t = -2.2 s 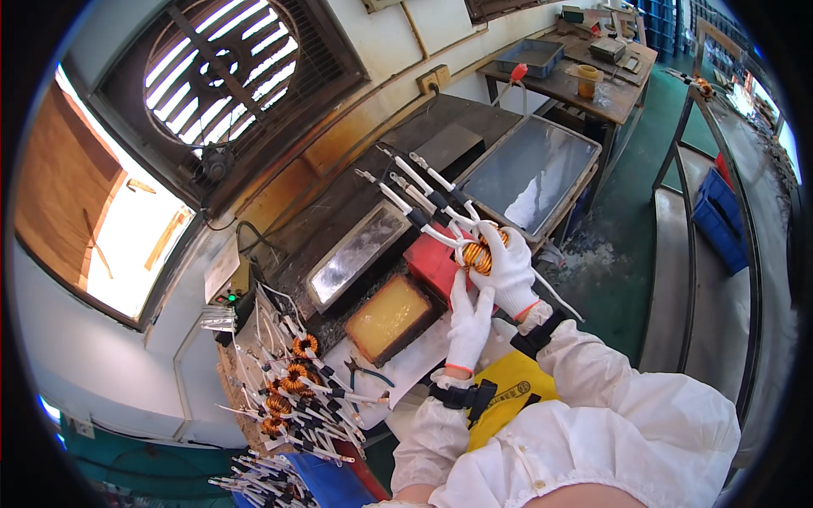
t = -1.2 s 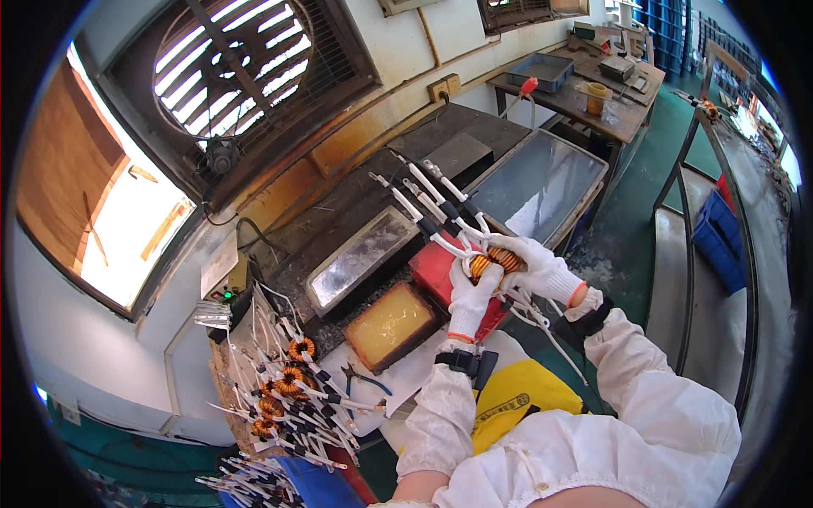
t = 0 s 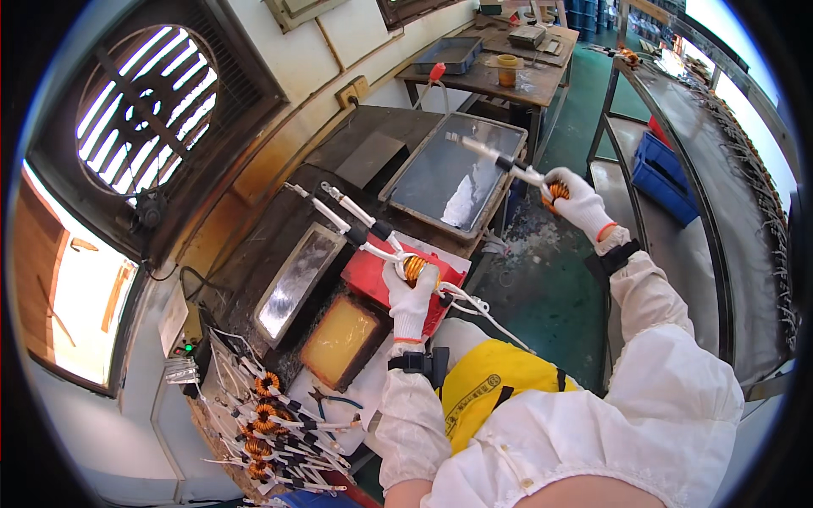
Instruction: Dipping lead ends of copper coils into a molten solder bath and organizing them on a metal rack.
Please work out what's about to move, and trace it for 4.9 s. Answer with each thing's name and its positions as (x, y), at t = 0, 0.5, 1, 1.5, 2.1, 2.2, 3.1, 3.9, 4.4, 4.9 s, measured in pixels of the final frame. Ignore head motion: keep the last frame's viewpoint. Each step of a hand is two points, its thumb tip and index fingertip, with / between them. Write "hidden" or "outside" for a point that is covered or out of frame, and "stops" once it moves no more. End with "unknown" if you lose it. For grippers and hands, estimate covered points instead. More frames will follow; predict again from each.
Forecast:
copper toroidal coil with white leads: (555, 193) (536, 208) (547, 200) (689, 180) (733, 249) (731, 251) (740, 240) (735, 234) stops
copper toroidal coil with white leads: (419, 271) (418, 272) (417, 274) (402, 279) (398, 281) (395, 283) (415, 279) (440, 253) (529, 216) (536, 225)
left hand: (431, 267)/(397, 255) (432, 271)/(400, 258) (429, 273)/(399, 257) (407, 275)/(386, 257) (401, 278)/(386, 259) (396, 280)/(382, 261) (425, 276)/(399, 262) (418, 266)/(383, 254) (405, 266)/(383, 254) (406, 266)/(386, 254)
right hand: (547, 193)/(548, 182) (528, 215)/(528, 207) (542, 210)/(538, 200) (680, 183)/(687, 172) (731, 249)/(735, 244) (733, 250)/(738, 243) (722, 216)/(727, 188) (441, 268)/(436, 236) (534, 223)/(528, 200) (538, 227)/(534, 208)

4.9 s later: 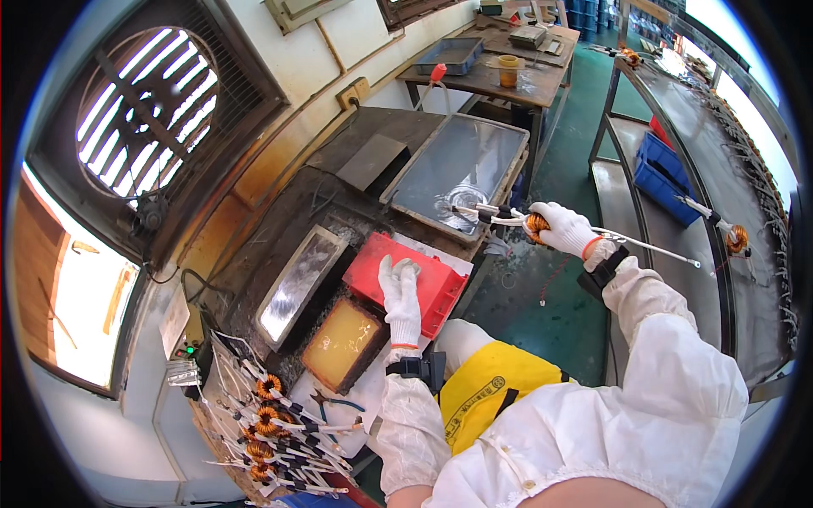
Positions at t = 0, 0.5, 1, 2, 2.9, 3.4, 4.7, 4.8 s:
copper toroidal coil with white leads: (537, 227) (626, 218) (743, 283) (737, 274) (720, 241) (721, 231) (732, 221) hidden
left hand: (407, 270)/(388, 257) (395, 273)/(381, 258) (394, 269)/(384, 256) (387, 270)/(380, 258) (379, 275)/(373, 264) (384, 275)/(378, 264) (426, 277)/(416, 265) (423, 298)/(416, 288)
right hand: (539, 230)/(535, 210) (635, 221)/(630, 205) (746, 281)/(751, 269) (727, 261)/(751, 268) (725, 232)/(729, 212) (728, 231)/(730, 204) (692, 227)/(698, 217) (682, 233)/(689, 223)

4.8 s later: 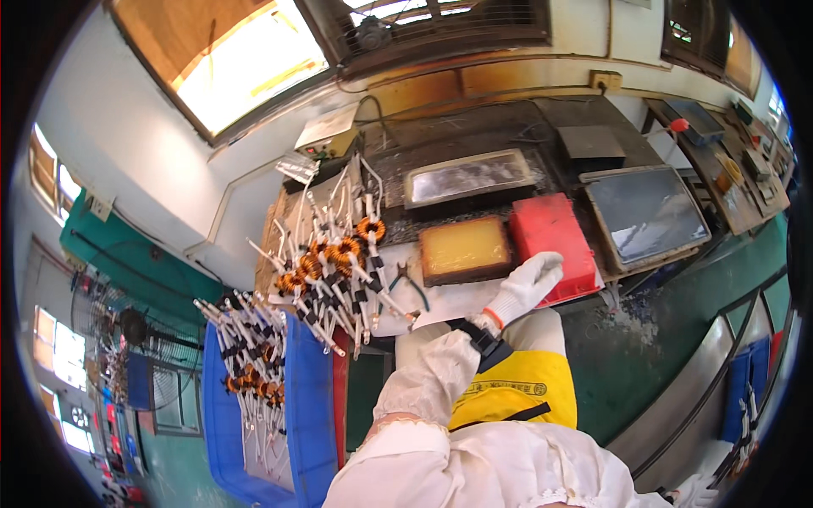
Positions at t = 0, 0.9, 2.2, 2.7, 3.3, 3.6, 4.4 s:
copper toroidal coil with white leads: (343, 251) (343, 251) (343, 251) (334, 260) (303, 294) (385, 282) (547, 283)
left hand: (556, 273)/(557, 261) (380, 343)/(380, 333) (372, 264)/(372, 269) (346, 284)/(350, 284) (322, 323)/(317, 312) (387, 316)/(381, 297) (509, 303)/(517, 288)
right hand: (717, 436)/(727, 435) (552, 287)/(549, 262) (548, 294)/(547, 271) (547, 293)/(546, 269) (544, 293)/(543, 269) (518, 297)/(531, 252) (610, 257)/(597, 242)

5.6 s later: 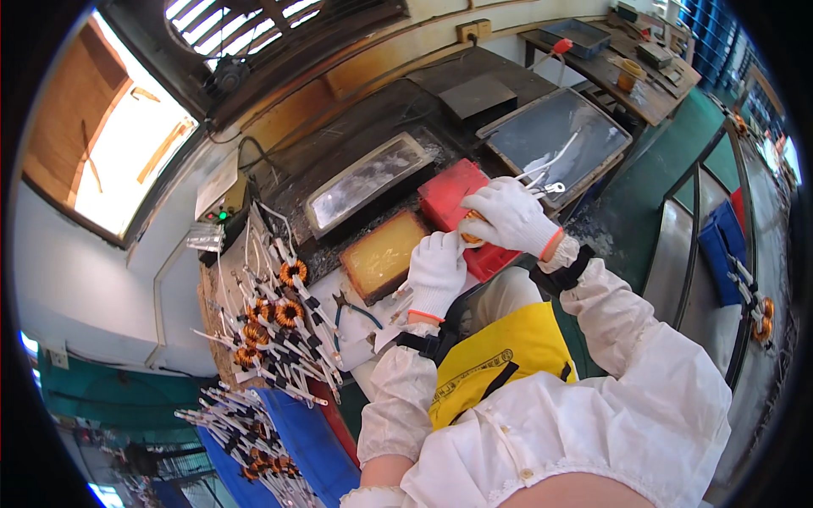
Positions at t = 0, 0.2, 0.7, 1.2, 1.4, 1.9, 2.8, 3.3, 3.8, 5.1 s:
copper toroidal coil with white leads: (475, 227) (479, 224) (481, 216) (484, 198) (483, 196) (483, 195) (485, 196) (487, 197) (489, 197) (484, 207)
copper toroidal coil with white leads: (293, 272) (293, 272) (293, 272) (293, 272) (293, 272) (293, 272) (293, 272) (293, 272) (290, 274) (290, 310)
left hand: (458, 255)/(455, 235) (480, 285)/(476, 259) (392, 270)/(402, 259) (400, 239)/(405, 230) (405, 262)/(408, 254) (427, 263)/(408, 225) (392, 291)/(388, 276) (305, 285)/(295, 290) (302, 285)/(304, 292) (304, 342)/(304, 313)
right hand: (472, 222)/(477, 204) (468, 225)/(481, 209) (466, 227)/(482, 214) (469, 205)/(484, 193) (467, 205)/(483, 193) (466, 204)/(484, 193) (473, 200)/(485, 190) (471, 199)/(485, 191) (475, 202)/(488, 193) (497, 229)/(499, 180)

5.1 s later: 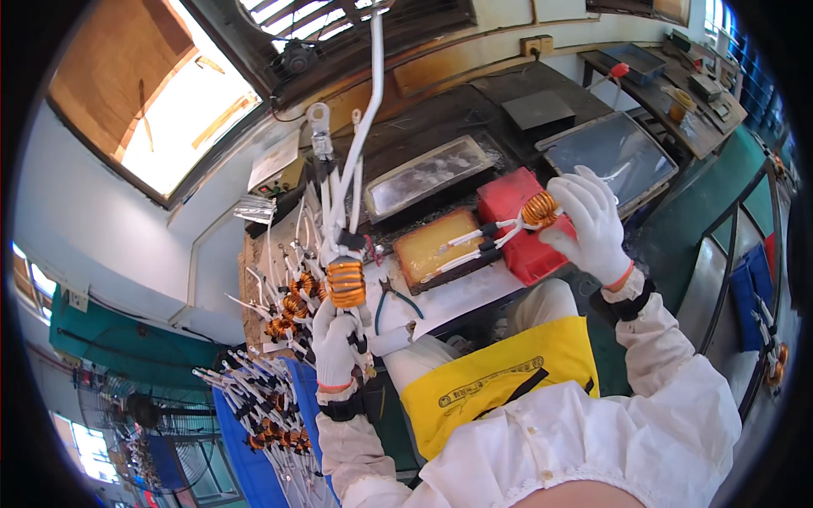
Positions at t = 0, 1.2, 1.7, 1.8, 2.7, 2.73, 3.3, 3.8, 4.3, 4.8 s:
copper toroidal coil with white leads: (539, 211) (540, 206) (544, 203) (542, 204) (524, 202) stops
copper toroidal coil with white leads: (344, 282) (547, 231) (549, 223) (547, 223) (536, 218) stops
left hand: (347, 319)/(352, 291) (547, 242)/(519, 183) (552, 244)/(524, 187) (549, 242)/(525, 188) (453, 270)/(457, 259) (452, 268)/(456, 254) (458, 250)/(467, 259) (495, 224)/(482, 199) (441, 222)/(455, 217) (431, 228)/(455, 222)
right hand: (547, 234)/(555, 187) (556, 242)/(547, 218) (561, 233)/(554, 198) (554, 226)/(544, 180) (538, 221)/(527, 187) stops

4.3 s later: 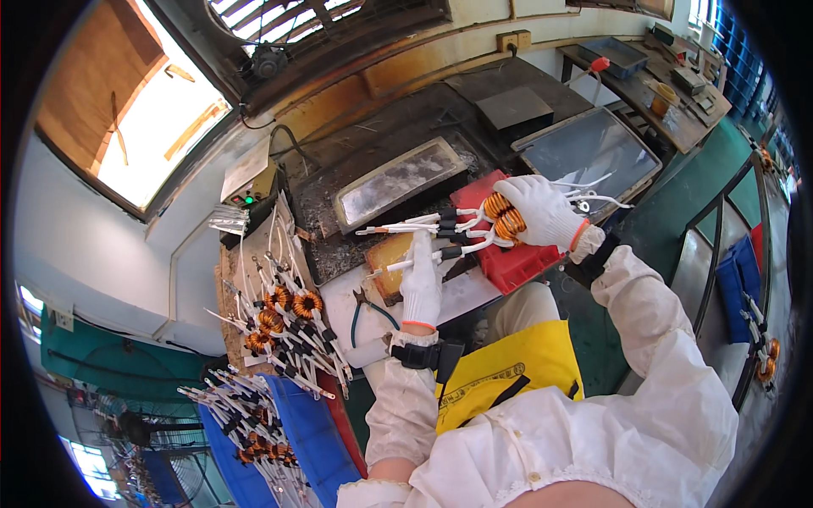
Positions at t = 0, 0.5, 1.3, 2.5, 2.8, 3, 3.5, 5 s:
left hand: (414, 233)/(428, 226) (404, 238)/(429, 230) (484, 229)/(476, 220) stops

